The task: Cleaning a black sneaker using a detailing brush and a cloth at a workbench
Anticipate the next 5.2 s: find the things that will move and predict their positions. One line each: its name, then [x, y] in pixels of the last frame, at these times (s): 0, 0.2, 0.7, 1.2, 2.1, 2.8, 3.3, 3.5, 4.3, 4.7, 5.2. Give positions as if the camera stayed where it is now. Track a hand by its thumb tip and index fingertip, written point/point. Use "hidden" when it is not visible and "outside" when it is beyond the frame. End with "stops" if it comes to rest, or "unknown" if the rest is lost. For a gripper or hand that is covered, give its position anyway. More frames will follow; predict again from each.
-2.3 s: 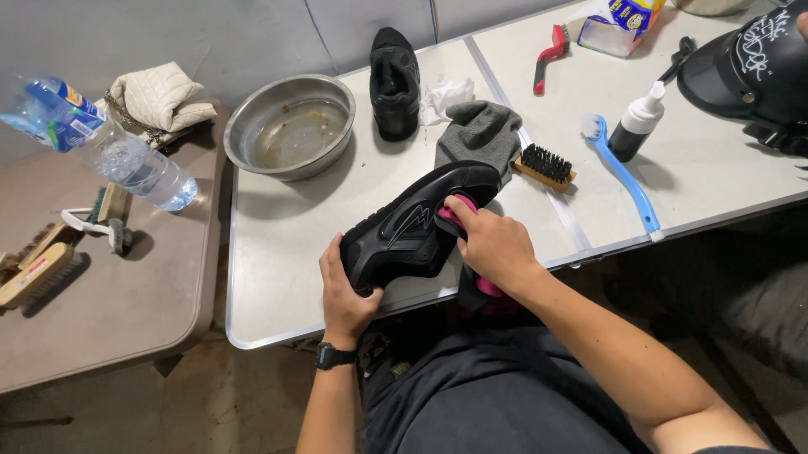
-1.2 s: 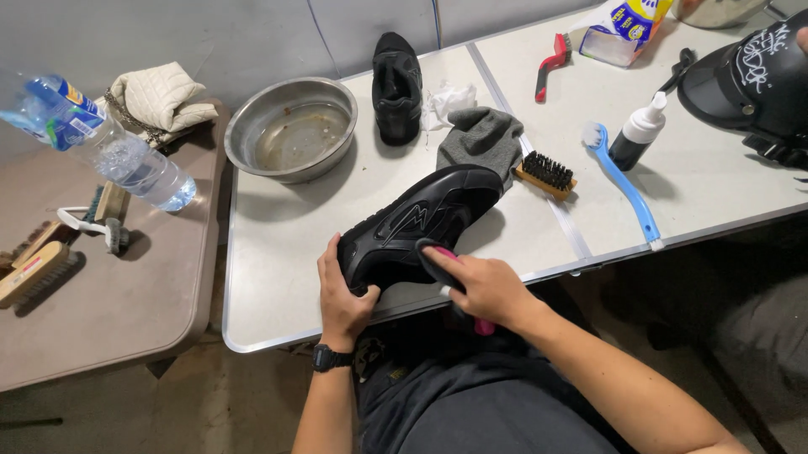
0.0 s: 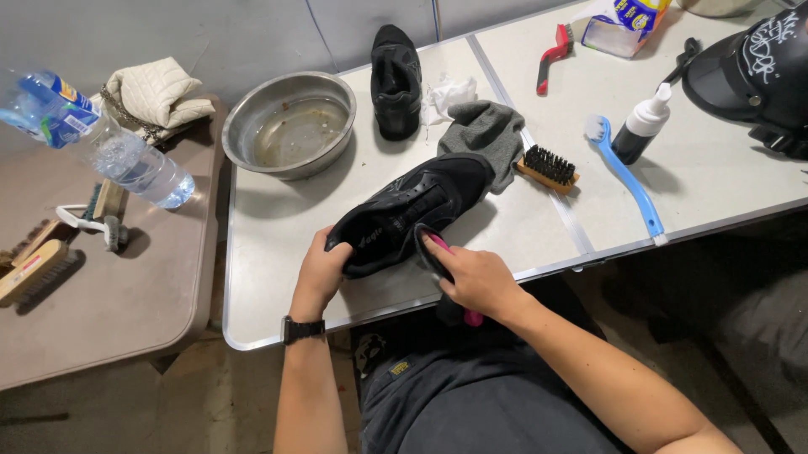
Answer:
pink and gray cloth: [454, 290] [455, 294] [465, 285] [471, 282] [454, 296] [495, 274] [493, 272] [484, 282] [488, 277] [490, 280] [503, 271]
left hand: [348, 250]/[338, 229] [347, 247]/[339, 233] [352, 251]/[337, 234] [373, 281]/[333, 233] [384, 287]/[341, 238] [384, 288]/[342, 240] stops
right hand: [445, 281]/[424, 235] [446, 278]/[418, 241] [461, 262]/[455, 205] [465, 258]/[445, 209] [439, 275]/[408, 227] [475, 218]/[467, 164] [476, 213]/[465, 160] [459, 234]/[439, 183] [472, 215]/[459, 165] [470, 224]/[451, 176] [481, 217]/[468, 166]

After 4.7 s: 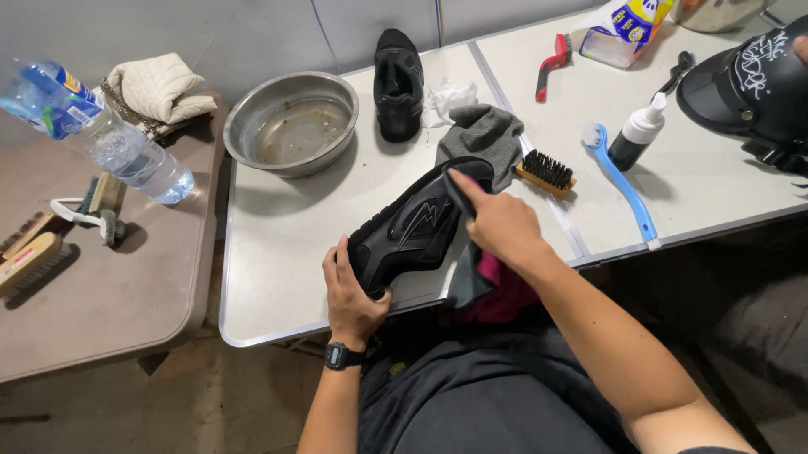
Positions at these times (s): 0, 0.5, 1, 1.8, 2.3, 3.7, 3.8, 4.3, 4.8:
black sneaker: [414, 227] [409, 221] [409, 222] [412, 222] [407, 220] [394, 207] [391, 204] stops
pink and gray cloth: [487, 280] [500, 272] [501, 276] [506, 275] [481, 289] [428, 298] [424, 298] [409, 291] [430, 295]
left hand: [381, 289]/[342, 238] [376, 289]/[337, 237] [376, 289]/[336, 234] [356, 265]/[321, 215] [372, 261]/[335, 232] [335, 242]/[339, 244] [332, 244]/[337, 243] [383, 270]/[340, 235] [379, 267]/[341, 237]
right hand: [468, 225]/[450, 177] [479, 218]/[467, 168] [480, 221]/[470, 170] [490, 220]/[487, 169] [474, 257]/[464, 200] [408, 277]/[390, 229] [415, 276]/[401, 222] [401, 290]/[360, 255] [416, 271]/[383, 229]

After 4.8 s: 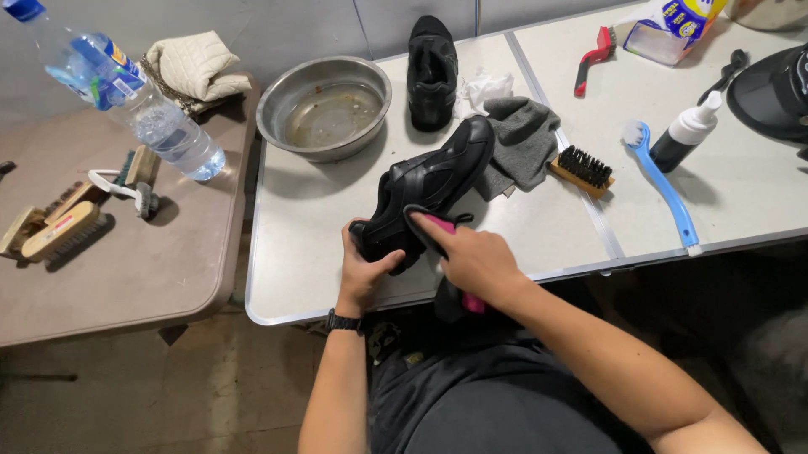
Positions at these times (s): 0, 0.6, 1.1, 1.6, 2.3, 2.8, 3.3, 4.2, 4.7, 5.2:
black sneaker: [424, 188] [441, 195] [453, 211] [453, 213] [449, 211] [454, 209] [455, 202] [457, 215] [459, 212] [462, 211]
pink and gray cloth: [457, 288] [452, 298] [493, 290] [511, 281] [495, 284] [520, 273] [497, 288] [513, 273] [502, 281] [531, 271]
left hand: [407, 256]/[370, 223] [419, 265]/[378, 227] [433, 281]/[396, 237] [435, 282]/[398, 231] [433, 273]/[387, 216] [425, 275]/[409, 234] [433, 284]/[398, 228] [439, 278]/[409, 226] [438, 280]/[405, 223] [434, 282]/[401, 221]
right hand: [444, 262]/[414, 218] [449, 288]/[433, 229] [474, 254]/[461, 196] [498, 231]/[495, 182] [490, 248]/[479, 197] [500, 232]/[497, 171] [484, 264]/[453, 213] [505, 223]/[492, 166] [487, 237]/[468, 182] [535, 200]/[546, 146]

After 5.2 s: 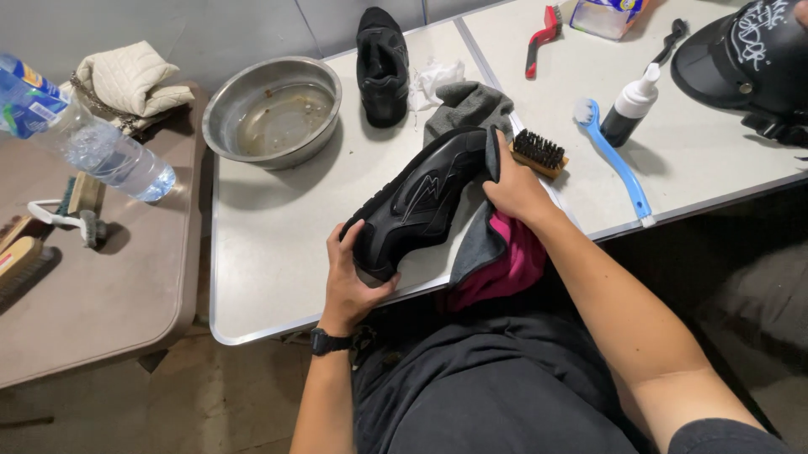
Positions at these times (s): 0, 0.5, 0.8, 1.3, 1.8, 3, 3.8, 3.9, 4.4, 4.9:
pink and gray cloth: [495, 255] [483, 259] [487, 256] [476, 263] [493, 250] [459, 271] [432, 286] [451, 272] [431, 293] [433, 293]
right hand: [491, 183]/[497, 128] [472, 193]/[482, 133] [475, 190]/[488, 130] [449, 215]/[421, 161] [460, 199]/[447, 138] [432, 233]/[399, 186] [417, 254]/[389, 207] [426, 235]/[405, 190] [413, 265]/[383, 215] [417, 270]/[384, 220]

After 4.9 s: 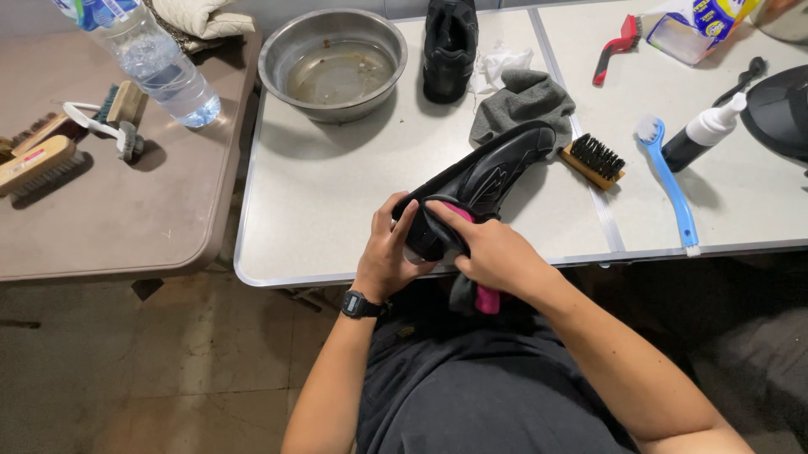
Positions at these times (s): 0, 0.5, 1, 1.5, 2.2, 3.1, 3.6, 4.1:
pink and gray cloth: [472, 282] [484, 273] [450, 264] [455, 266] [452, 271] [469, 271] [461, 282] [470, 285]
left hand: [440, 253]/[416, 198] [441, 253]/[413, 195] [435, 250]/[402, 188] [436, 252]/[402, 185] [436, 256]/[400, 183] [438, 251]/[410, 194] [440, 254]/[417, 199] [441, 254]/[416, 198]
right hand: [460, 256]/[436, 199] [468, 248]/[446, 191] [452, 271]/[422, 229] [451, 268]/[424, 223] [449, 262]/[441, 195] [460, 227]/[446, 179] [456, 244]/[438, 196] [468, 268]/[444, 213]

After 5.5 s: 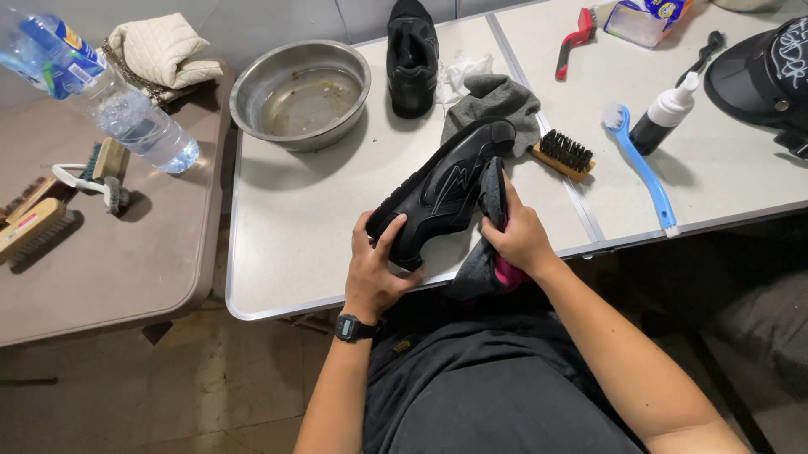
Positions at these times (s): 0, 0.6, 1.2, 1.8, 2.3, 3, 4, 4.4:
black sneaker: [439, 192] [442, 191] [450, 192] [458, 198] [461, 198] [457, 191] stops
pink and gray cloth: [490, 259] [491, 260] [491, 261] [491, 262] [490, 263] [468, 267] [483, 259] [484, 262]
left hand: [421, 267]/[402, 214] [431, 268]/[399, 210] [435, 249]/[422, 212] [450, 253]/[439, 227] [446, 222]/[421, 195] [443, 232]/[413, 202] [454, 251]/[413, 194] [451, 250]/[412, 194]
right hand: [484, 224]/[497, 168] [485, 226]/[495, 170] [484, 226]/[495, 172] [486, 227]/[495, 172] [486, 223]/[493, 173] [462, 263]/[450, 212] [491, 235]/[471, 182] [483, 246]/[466, 195]

